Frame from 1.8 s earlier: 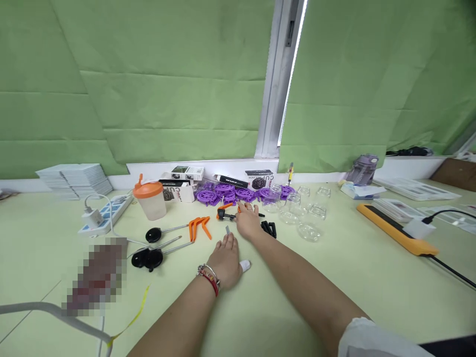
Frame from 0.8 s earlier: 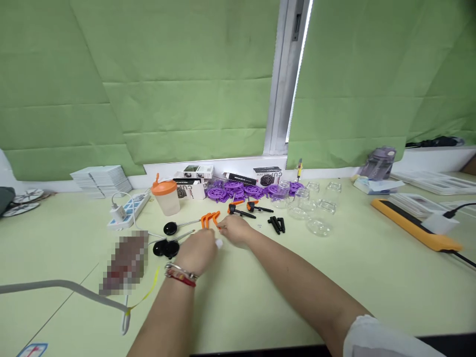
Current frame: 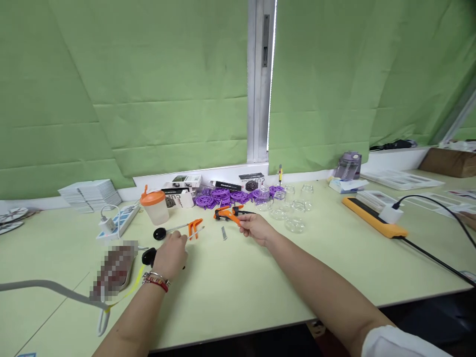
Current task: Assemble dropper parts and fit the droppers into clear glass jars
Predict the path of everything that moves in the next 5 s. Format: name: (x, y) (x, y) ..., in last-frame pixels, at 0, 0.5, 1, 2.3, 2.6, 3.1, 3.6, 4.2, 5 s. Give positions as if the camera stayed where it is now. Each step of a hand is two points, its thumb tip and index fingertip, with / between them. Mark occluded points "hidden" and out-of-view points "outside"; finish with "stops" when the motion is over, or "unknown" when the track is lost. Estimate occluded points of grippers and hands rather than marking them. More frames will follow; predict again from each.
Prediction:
black round dropper head with metal stem: (198, 238) (219, 228) (220, 233) (223, 230) (195, 223) (201, 223) (203, 226) (203, 226) (211, 232)
orange plastic lever: (230, 215) (246, 216) (244, 220) (232, 226) (203, 215) (209, 217) (210, 221) (212, 221) (220, 226)
left hand: (181, 248)/(188, 244) (220, 235)/(227, 227) (225, 235)/(225, 225) (228, 229)/(228, 220) (201, 218)/(197, 213) (209, 221)/(205, 214) (211, 224)/(207, 219) (212, 224)/(208, 218) (215, 225)/(212, 222)
right hand: (237, 223)/(235, 220) (256, 227)/(255, 224) (252, 231)/(250, 229) (244, 233)/(241, 236) (234, 240)/(227, 240) (233, 243)/(229, 248) (230, 242)/(228, 245) (229, 242)/(228, 246) (235, 240)/(235, 239)

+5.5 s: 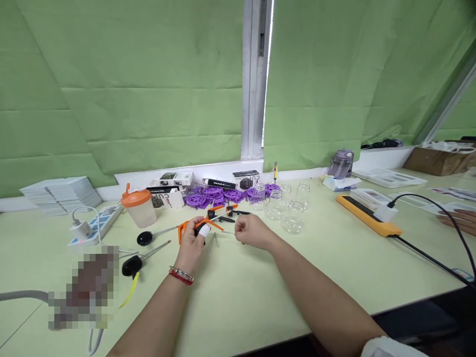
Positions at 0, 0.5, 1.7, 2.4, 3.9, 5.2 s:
black round dropper head with metal stem: (212, 237) (224, 240) (223, 246) (213, 233) (207, 241) (209, 243)
orange plastic lever: (223, 233) (237, 239) hidden (219, 223) (205, 227) (208, 226)
thin metal spring: (228, 233) (234, 225) hidden hidden hidden hidden
black plastic nozzle tube: hidden hidden hidden hidden (261, 221) (228, 240)
right hand: (237, 236)/(235, 236) (236, 215)/(238, 214) (222, 241)/(220, 245) (219, 245)/(215, 250) (263, 226)/(265, 223) (230, 244)/(226, 244)

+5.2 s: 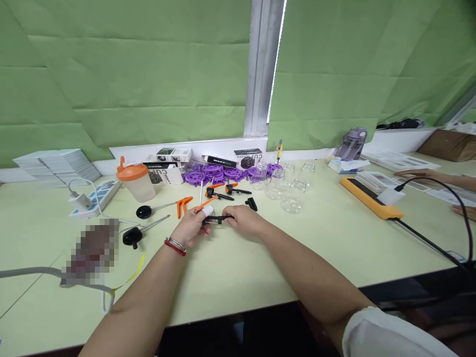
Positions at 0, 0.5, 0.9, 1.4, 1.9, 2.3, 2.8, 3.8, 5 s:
black round dropper head with metal stem: (206, 219) (203, 214) (204, 214) (206, 219) (201, 208) (205, 198) (204, 197) (209, 199) (215, 206)
black plastic nozzle tube: (225, 217) (226, 217) (227, 216) (224, 217) (219, 215) (217, 213) (222, 220) (224, 222) (224, 226)
left hand: (216, 207)/(211, 214) (219, 215)/(213, 211) (219, 222)/(212, 211) (214, 210)/(212, 209) (196, 199)/(197, 198) (212, 206)/(205, 192) (219, 216)/(203, 187) (226, 227)/(207, 190) (230, 233)/(218, 194)
right hand: (227, 221)/(223, 221) (228, 219)/(224, 220) (229, 219)/(225, 220) (228, 219)/(224, 221) (221, 219)/(216, 218) (216, 217)/(216, 215) (216, 215)/(215, 214) (217, 215)/(219, 218) (216, 216)/(217, 223)

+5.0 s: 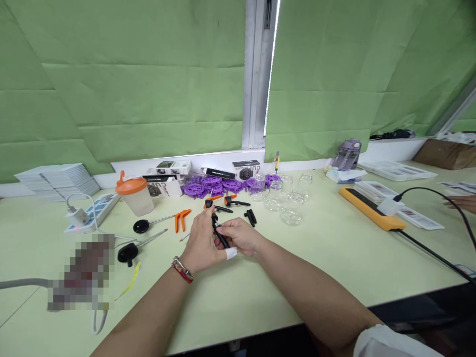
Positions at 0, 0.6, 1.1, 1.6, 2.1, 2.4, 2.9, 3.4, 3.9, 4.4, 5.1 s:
black round dropper head with metal stem: (213, 219) (215, 226) (219, 227) (219, 229) (219, 229) (210, 229) (213, 250) stops
black plastic nozzle tube: (223, 240) (220, 244) (224, 248) (225, 247) (225, 247) (215, 240) stops
left hand: (230, 248)/(217, 206) (230, 255)/(220, 213) (231, 258)/(226, 216) (230, 257)/(226, 216) (233, 254)/(225, 217) (225, 247)/(216, 215) (216, 231)/(221, 234) (215, 228)/(222, 232) (216, 229)/(224, 233) (218, 228)/(225, 234) (217, 227)/(224, 241)
right hand: (214, 230)/(216, 237) (214, 230)/(215, 239) (214, 238)/(217, 240) (215, 236)/(219, 239) (214, 238)/(218, 240) (231, 212)/(233, 218) (239, 221)/(236, 225) (239, 224)/(235, 223) (239, 225)/(238, 228) (224, 230)/(222, 230) (216, 242)/(218, 241)

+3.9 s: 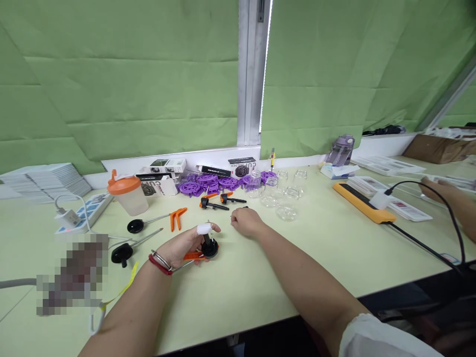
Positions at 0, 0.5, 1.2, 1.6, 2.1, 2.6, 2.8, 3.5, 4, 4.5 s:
left hand: (212, 227)/(220, 230) (214, 226)/(221, 232) (213, 225)/(220, 238) (213, 225)/(217, 242) (213, 226)/(217, 243) (213, 225)/(219, 240) (213, 225)/(220, 241) (213, 226)/(216, 243) stops
right hand: (235, 222)/(234, 225) (219, 228)/(218, 228) (212, 240)/(214, 239) (211, 241)/(214, 239) (211, 242)/(214, 240) (209, 243)/(213, 241) (210, 244)/(214, 242) stops

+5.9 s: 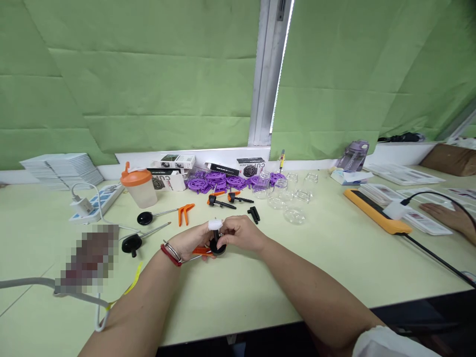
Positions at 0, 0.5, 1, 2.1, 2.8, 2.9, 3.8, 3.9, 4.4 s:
right hand: (215, 248)/(223, 238) (215, 247)/(223, 239) (216, 246)/(222, 240) (221, 244)/(221, 239) (222, 239)/(219, 240) (221, 240)/(220, 240) stops

